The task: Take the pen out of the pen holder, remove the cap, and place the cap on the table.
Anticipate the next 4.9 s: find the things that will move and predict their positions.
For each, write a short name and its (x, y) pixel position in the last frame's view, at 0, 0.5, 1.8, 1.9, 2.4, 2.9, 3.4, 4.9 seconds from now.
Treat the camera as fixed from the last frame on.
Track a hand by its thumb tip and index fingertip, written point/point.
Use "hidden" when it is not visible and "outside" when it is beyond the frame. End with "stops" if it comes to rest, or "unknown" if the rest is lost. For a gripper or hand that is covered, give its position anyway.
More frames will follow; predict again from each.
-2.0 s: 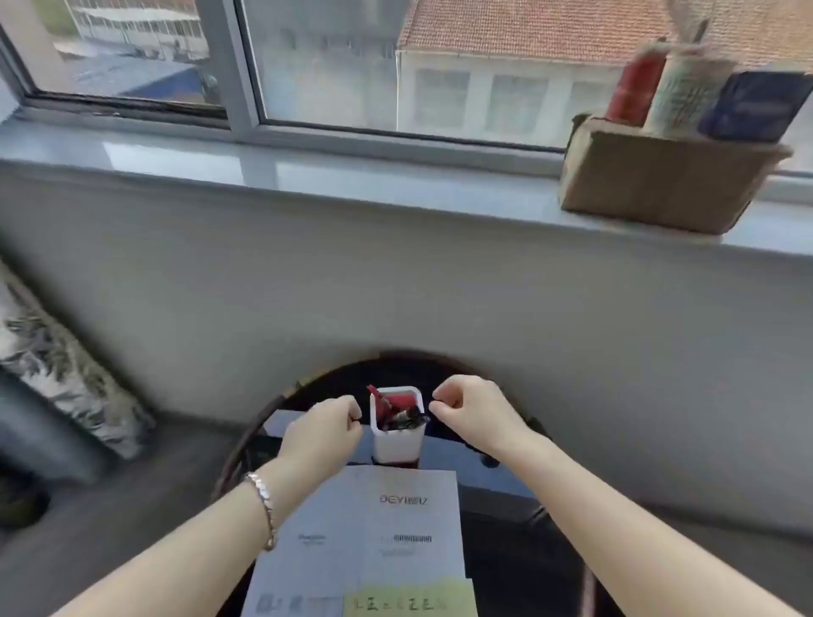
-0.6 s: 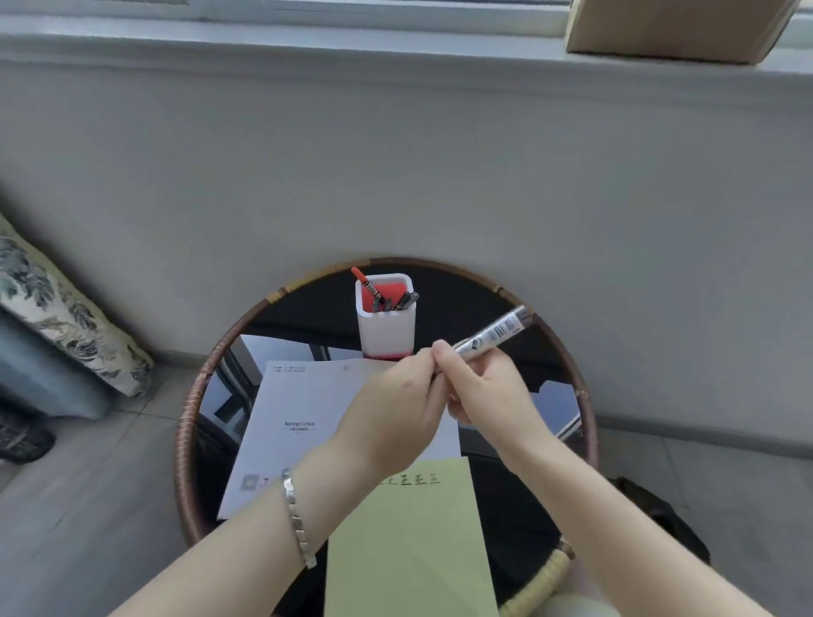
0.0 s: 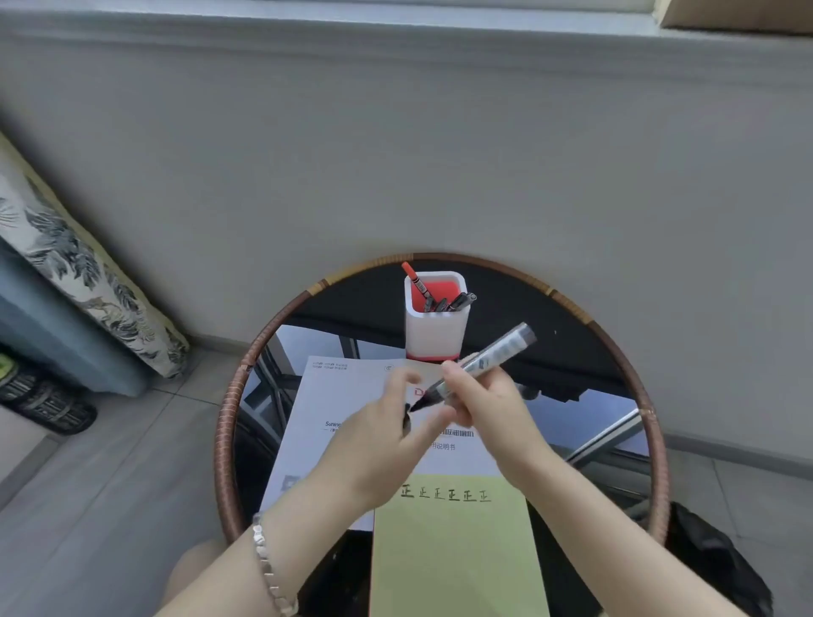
thick silver and black marker: (475, 366) (347, 380) hidden hidden (334, 380) stops
thick black marker cap: (406, 420) (317, 405) hidden hidden (324, 396) stops
thin black pen: hidden hidden (431, 292) (424, 287) (480, 329) (471, 360) (374, 376) (352, 363)
small black pen cap: hidden hidden hidden hidden hidden hidden (326, 376) (351, 383)
left hand: (448, 397)/(435, 381) (331, 399)/(323, 391) (348, 363)/(352, 343) (357, 358)/(358, 329) (440, 362)/(463, 339) (446, 389)/(463, 395) (341, 369)/(346, 357) (425, 347)/(435, 337)
right hand: (438, 364)/(444, 387) (336, 384)/(349, 383) (423, 285)/(426, 286) (429, 271)/(430, 272) (457, 333)/(450, 331) (442, 373)/(435, 375) (365, 367)/(379, 367) (456, 308)/(452, 302)

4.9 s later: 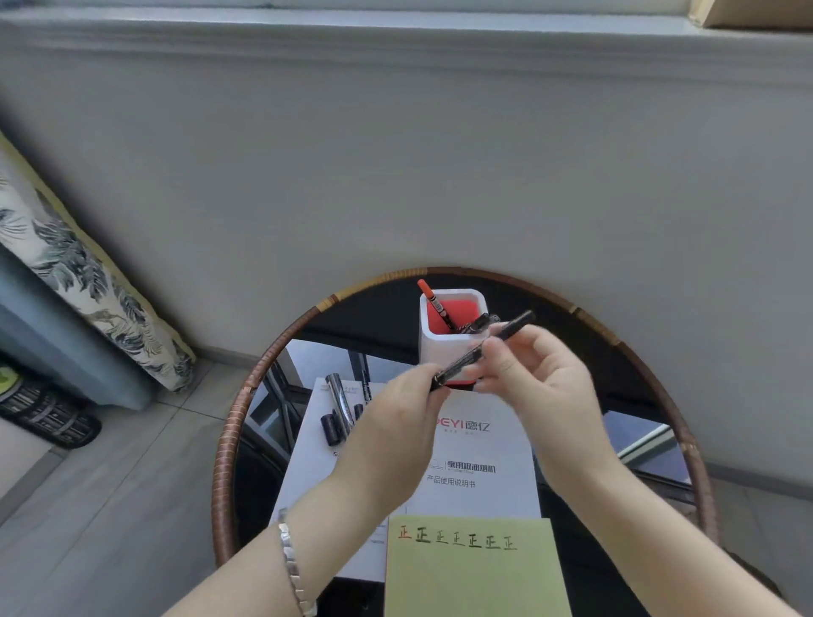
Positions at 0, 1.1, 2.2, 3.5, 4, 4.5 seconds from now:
thin black pen: (483, 349) (396, 391) (395, 402) stops
thin black pen: hidden hidden (490, 320) (520, 388) (505, 378) (440, 414)
small black pen cap: hidden hidden hidden hidden (385, 415) (420, 406)
left hand: (446, 378)/(456, 366) (347, 396)/(356, 387) (392, 381)/(402, 377) (467, 394)/(465, 407) (389, 409)/(402, 394) (420, 398)/(423, 388)
right hand: (483, 337)/(478, 330) (397, 391)/(404, 386) (475, 311)/(483, 299) (469, 392)/(464, 380) (479, 368)/(463, 358) (430, 410)/(434, 414)

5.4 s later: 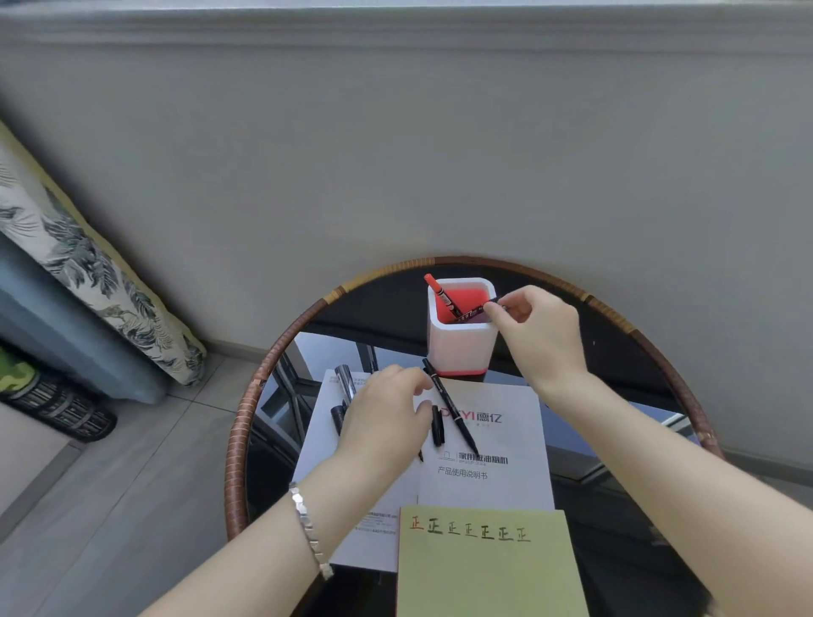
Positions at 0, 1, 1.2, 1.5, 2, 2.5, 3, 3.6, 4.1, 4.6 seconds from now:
gray pen: (493, 307) (552, 388) (551, 389) (526, 405) (517, 407) (520, 414) stops
gray pen cap: hidden hidden hidden (425, 424) (459, 420) (489, 416) stops
thin black pen: hidden (486, 319) (486, 319) (486, 319) (486, 319) (490, 317) (525, 322) (554, 352) (578, 365) (571, 408)
left hand: (423, 385)/(430, 367) (506, 419)/(503, 417) (502, 416)/(500, 387) (429, 416)/(438, 396) (502, 402)/(499, 400) (460, 375)/(463, 366) (486, 351)/(459, 298) (505, 375)/(499, 408) (477, 389)/(476, 385) (516, 412)/(516, 420)
right hand: (491, 295)/(495, 301) (509, 399)/(496, 405) (530, 383)/(518, 387) (518, 404)/(521, 395) (511, 400)/(518, 403) (485, 305)/(493, 287) (577, 286)/(566, 295) (499, 365)/(492, 379) (547, 357)/(537, 371) (554, 407)/(579, 417)

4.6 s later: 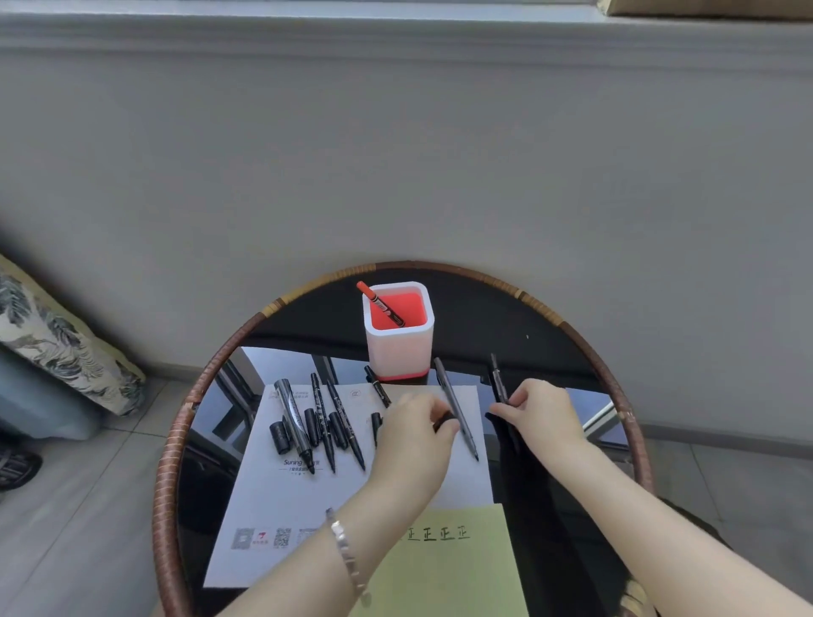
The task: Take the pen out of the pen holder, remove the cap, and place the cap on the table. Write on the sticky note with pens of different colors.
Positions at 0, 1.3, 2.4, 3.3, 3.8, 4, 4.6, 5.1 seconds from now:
small black pen cap: (445, 419) hidden hidden (490, 420) stops
red marker pen: (381, 304) (372, 297) (465, 447) (506, 543) (474, 572) (455, 572) (437, 563) (424, 561)
yellow note pad: (445, 565) (445, 565) (445, 565) (445, 565) outside outside outside outside
left hand: (451, 410)/(451, 418) (340, 374)/(354, 355) (436, 475)/(441, 493) (370, 579)/(366, 521) (358, 561)/(358, 543) (357, 562)/(352, 528) outside/(372, 603) outside/(368, 599)
right hand: (490, 401)/(514, 409) (362, 289)/(363, 288) (420, 429)/(444, 469) (464, 507)/(446, 507) (438, 567)/(429, 539) (420, 555)/(412, 536) (388, 513)/(381, 536) (381, 524)/(392, 577)

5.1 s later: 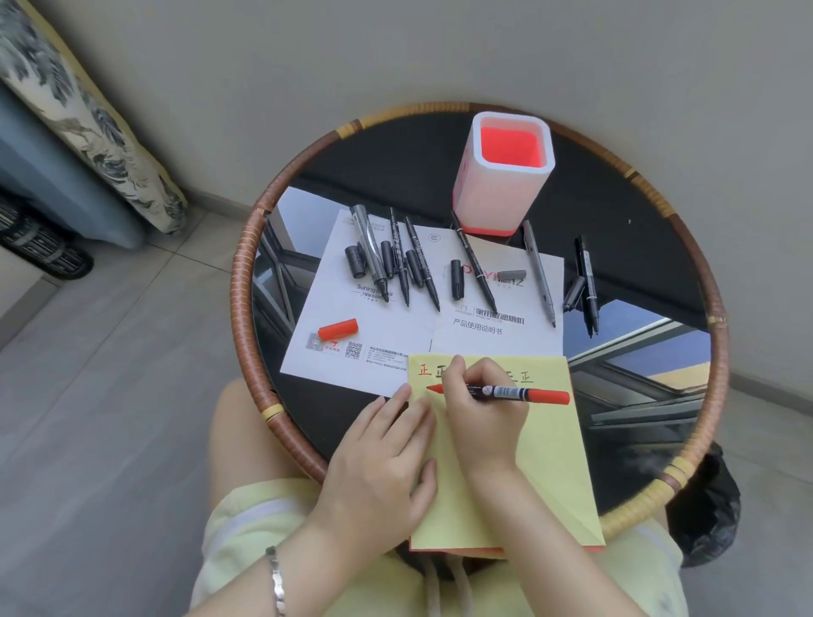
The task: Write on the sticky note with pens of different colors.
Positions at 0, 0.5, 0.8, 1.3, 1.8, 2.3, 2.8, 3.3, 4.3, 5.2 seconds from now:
thick silver and black marker: (371, 252) (371, 252) (371, 252) (371, 252) (371, 252) (371, 252) (371, 252) (371, 252) (380, 230) (513, 400)
red marker pen: (499, 393) (491, 392) (497, 394) (495, 393) (494, 394) (511, 395) (580, 262) (348, 290) (352, 311) (352, 311)
left hand: (428, 455)/(429, 416) (427, 455)/(430, 416) (427, 455)/(430, 416) (426, 455)/(428, 416) (428, 456)/(428, 415) (427, 456)/(426, 419) (424, 460)/(424, 426) (422, 459)/(425, 426) (423, 460)/(426, 426) (444, 466)/(439, 420)
right hand: (454, 358)/(468, 399) (446, 357)/(460, 398) (451, 358)/(464, 398) (450, 363)/(465, 400) (447, 363)/(462, 401) (466, 360)/(475, 398) (533, 271)/(520, 293) (348, 314)/(374, 310) (380, 253)/(398, 267) (469, 366)/(486, 402)

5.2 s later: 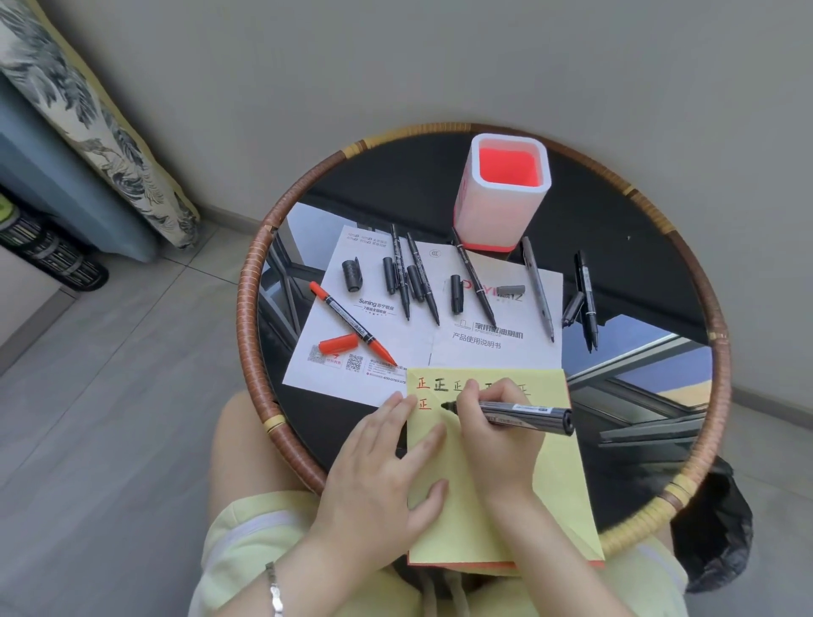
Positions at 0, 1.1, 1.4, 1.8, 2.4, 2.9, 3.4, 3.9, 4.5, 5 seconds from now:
thick silver and black marker: (511, 415) (504, 416) (507, 416) (504, 415) (506, 416) (563, 373) (400, 271) (371, 286) stops
thin black pen: (400, 271) (400, 271) (400, 271) (400, 271) (400, 271) (400, 271) (400, 269) (399, 267) (423, 267) (573, 404)
right hand: (468, 380)/(482, 416) (459, 390)/(470, 419) (459, 386)/(471, 417) (455, 382)/(467, 417) (462, 391)/(475, 421) (514, 337)/(513, 361) (369, 278)/(398, 288) (418, 273)/(422, 284) (414, 280)/(410, 286) (511, 373)/(519, 380)

